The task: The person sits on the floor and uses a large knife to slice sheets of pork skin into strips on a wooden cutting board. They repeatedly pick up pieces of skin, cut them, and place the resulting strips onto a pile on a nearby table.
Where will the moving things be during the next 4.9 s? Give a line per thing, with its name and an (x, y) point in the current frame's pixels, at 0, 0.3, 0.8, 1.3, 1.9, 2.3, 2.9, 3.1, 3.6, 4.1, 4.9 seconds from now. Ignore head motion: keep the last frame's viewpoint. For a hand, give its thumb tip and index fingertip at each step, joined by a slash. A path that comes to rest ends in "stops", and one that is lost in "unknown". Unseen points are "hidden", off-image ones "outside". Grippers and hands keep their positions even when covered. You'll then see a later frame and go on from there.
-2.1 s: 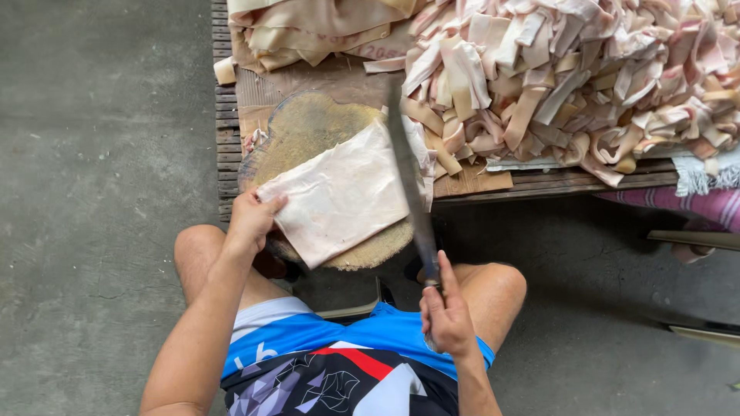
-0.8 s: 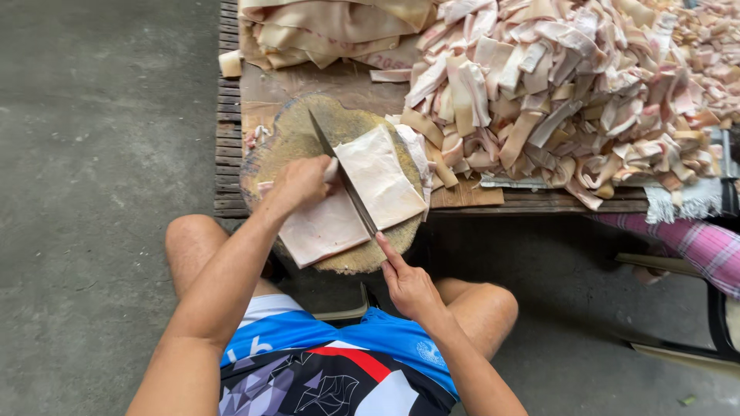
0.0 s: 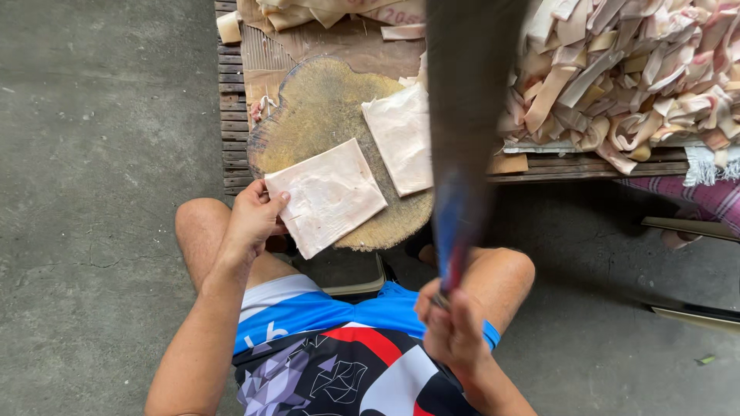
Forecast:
large machete knife: (465, 150) (382, 168) (351, 191) (435, 146) (415, 151) (352, 183) (520, 193) (513, 197) (361, 221) (443, 150) (523, 142)
rectangular pork skin sheet: (326, 196) (320, 191) (321, 199) (338, 186) (325, 187) (336, 182) hidden hidden hidden hidden hidden
folded half piece of pork skin: (402, 139) (402, 139) (402, 139) (402, 139) (402, 139) (402, 139) (450, 142) (458, 143) (349, 147) (403, 210) (364, 192)
left hand: (288, 194)/(286, 185) (289, 194)/(288, 184) (295, 191)/(292, 185) (309, 177)/(309, 166) (290, 175)/(286, 155) (298, 183)/(289, 164) (419, 123)/(398, 89) (421, 123)/(408, 109) (241, 103)/(243, 84) (313, 183)/(311, 166) (305, 187)/(306, 181)
right hand: (428, 297)/(444, 274) (412, 265)/(413, 232) (389, 268)/(390, 239) (424, 285)/(442, 255) (428, 293)/(442, 260) (385, 269)/(386, 237) (491, 267)/(489, 244) (482, 267)/(480, 250) (412, 296)/(413, 260) (459, 221)/(463, 189) (454, 282)/(477, 257)

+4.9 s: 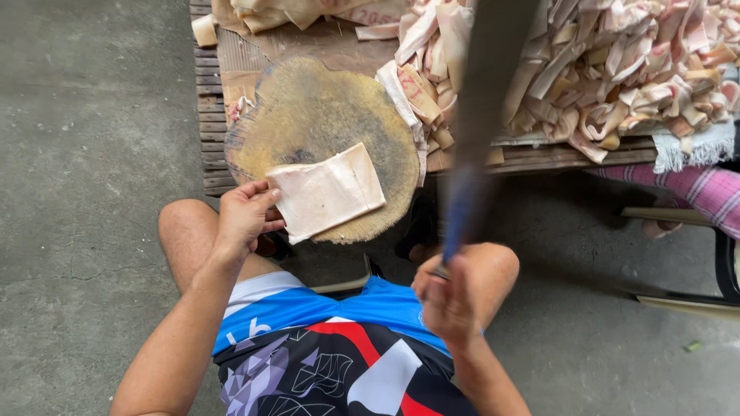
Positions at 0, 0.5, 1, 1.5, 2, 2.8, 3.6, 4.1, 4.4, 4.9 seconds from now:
large machete knife: (476, 139) (453, 140) (379, 179) (388, 150) (346, 169) (412, 142) (488, 197) (481, 206) (499, 208) (494, 200)
folded half piece of pork skin: (327, 192) (321, 192) (320, 193) (323, 192) (310, 198) (312, 192) hidden hidden hidden hidden
handful of pork skin strips: hidden hidden hidden hidden hidden hidden (380, 172) (362, 173) (395, 121) hidden
left hand: (277, 191)/(280, 185) (280, 189)/(284, 184) (307, 172)/(301, 167) (302, 213)/(305, 216) (302, 216)/(304, 220) (277, 214)/(279, 220) (347, 188)/(414, 195) (369, 175)/(374, 155) (416, 128)/(407, 116) (461, 49)/(451, 5)
right hand: (420, 278)/(437, 251) (428, 286)/(450, 258) (400, 251)/(406, 220) (410, 283)/(420, 244) (379, 270)/(383, 233) (386, 288)/(400, 260) (471, 275)/(491, 246) (469, 275)/(484, 248) (469, 279)/(472, 250) (466, 275)/(465, 249)

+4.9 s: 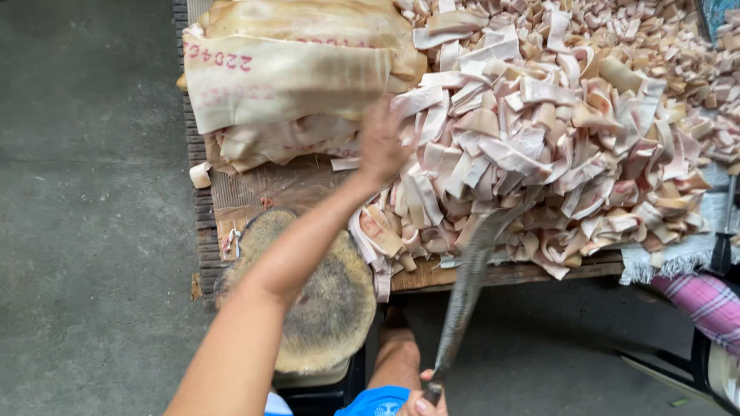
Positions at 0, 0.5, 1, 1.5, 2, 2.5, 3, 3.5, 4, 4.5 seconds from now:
large machete knife: (466, 295) (450, 281) (445, 290) (525, 339) (336, 284) outside (338, 295) (337, 300) (323, 336) (342, 290)
long stamped pork skin sheet: (287, 81) (286, 72) (190, 56) (409, 265) (289, 300) (277, 308) (278, 314) (286, 309) (261, 323) (243, 334)
left hand: (426, 139)/(410, 97) (382, 79)/(381, 36) (222, 46)/(216, 47) (228, 190)/(236, 126) (221, 335)/(228, 311) (204, 328)/(210, 306) (207, 332)/(210, 312) (206, 329)/(209, 310) stops
right hand: (430, 381)/(432, 349) (419, 370)/(422, 339) (422, 375)/(421, 345) outside/(478, 383) (366, 376)/(370, 344) outside (366, 385)/(368, 350) (361, 383)/(362, 352) outside (361, 403)/(367, 369)

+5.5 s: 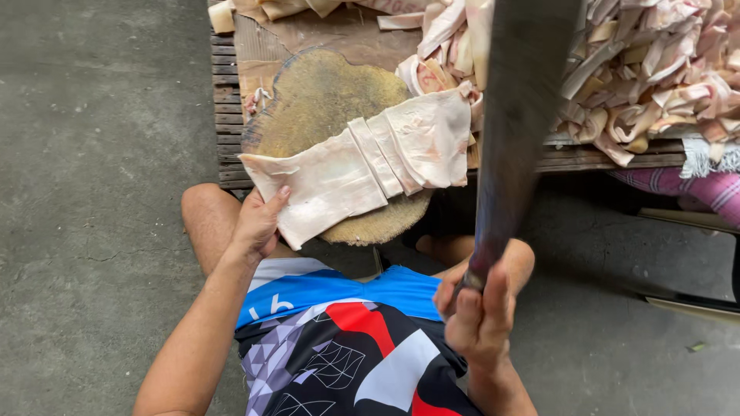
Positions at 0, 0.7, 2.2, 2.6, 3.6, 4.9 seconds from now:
large machete knife: (511, 144) (416, 141) (419, 131) (384, 144) (335, 176) (503, 192)
long stamped pork skin sheet: (318, 187) (322, 216) (313, 170) (322, 184) (319, 185) hidden
handful of pork skin strips: hidden hidden hidden hidden (381, 154) (404, 160)
left hand: (287, 189)/(289, 174) (313, 235)/(306, 221) (298, 168)/(294, 154) (293, 198)/(296, 200) (311, 199)/(313, 203) (381, 163)/(429, 154)
right hand: (458, 290)/(486, 266) (428, 276)/(445, 239) (432, 252)/(443, 214) (416, 274)/(423, 234) (373, 261)/(373, 230) (492, 260)/(475, 232)

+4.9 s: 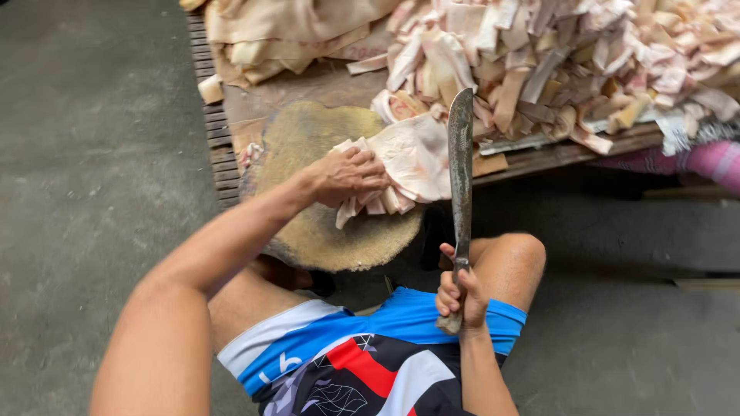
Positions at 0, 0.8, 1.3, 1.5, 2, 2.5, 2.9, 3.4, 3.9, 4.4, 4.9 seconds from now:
large machete knife: (461, 202) (436, 187) (512, 192) (530, 198) (531, 182) (429, 209) (420, 215) (410, 205) (358, 193) (400, 168) (369, 185)
square piece of pork skin: (414, 156) (414, 156) (414, 156) (423, 171) (367, 205) (327, 215) (323, 201) (335, 204) (318, 216) (329, 214) (311, 210)
handful of pork skin strips: (365, 188) (342, 196) (548, 4) hidden hidden hidden hidden hidden hidden hidden hidden
left hand: (344, 195)/(387, 178) (330, 202)/(334, 176) (516, 16)/outside (414, 159)/(387, 135) (338, 211)/(329, 213) (379, 252)/(380, 246) (412, 141)/(403, 96) (307, 185)/(304, 182) (294, 237)/(272, 228) (287, 204)/(289, 198) (283, 207)/(283, 198)
right hand: (463, 269)/(444, 244) (443, 258)/(422, 231) (484, 257)/(480, 242) (499, 259)/(499, 247) (497, 272)/(495, 261) (433, 277)/(424, 266) (424, 278)/(415, 266) (421, 264)/(418, 244) (383, 277)/(382, 245) (426, 288)/(434, 245) (402, 258)/(403, 229)

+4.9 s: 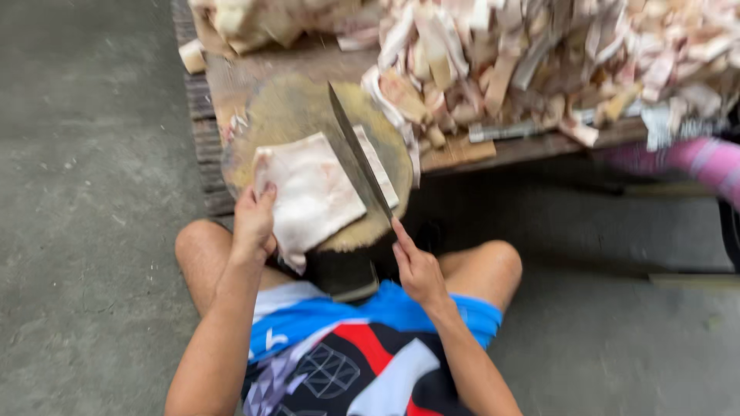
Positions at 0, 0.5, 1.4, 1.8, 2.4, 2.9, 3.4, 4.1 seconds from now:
large machete knife: (368, 171) (366, 165) (387, 147) (351, 181) (330, 185) (350, 168) (367, 145) (330, 208)
square piece of pork skin: (309, 194) (322, 197) (316, 193) (312, 198) (305, 200) (305, 196) (297, 189) (290, 195)
left hand: (280, 190)/(281, 182) (286, 185)/(295, 179) (285, 199)/(277, 182) (271, 199)/(268, 185) (263, 193)/(257, 179) (264, 192)/(256, 184) (268, 186)/(262, 176) (242, 180)/(246, 171)
right hand: (399, 245)/(400, 216) (385, 266)/(389, 237) (419, 273)/(426, 232) (387, 252)/(387, 222) (369, 258)/(366, 228) (373, 275)/(376, 247) (395, 278)/(403, 241) (366, 267)/(363, 237)

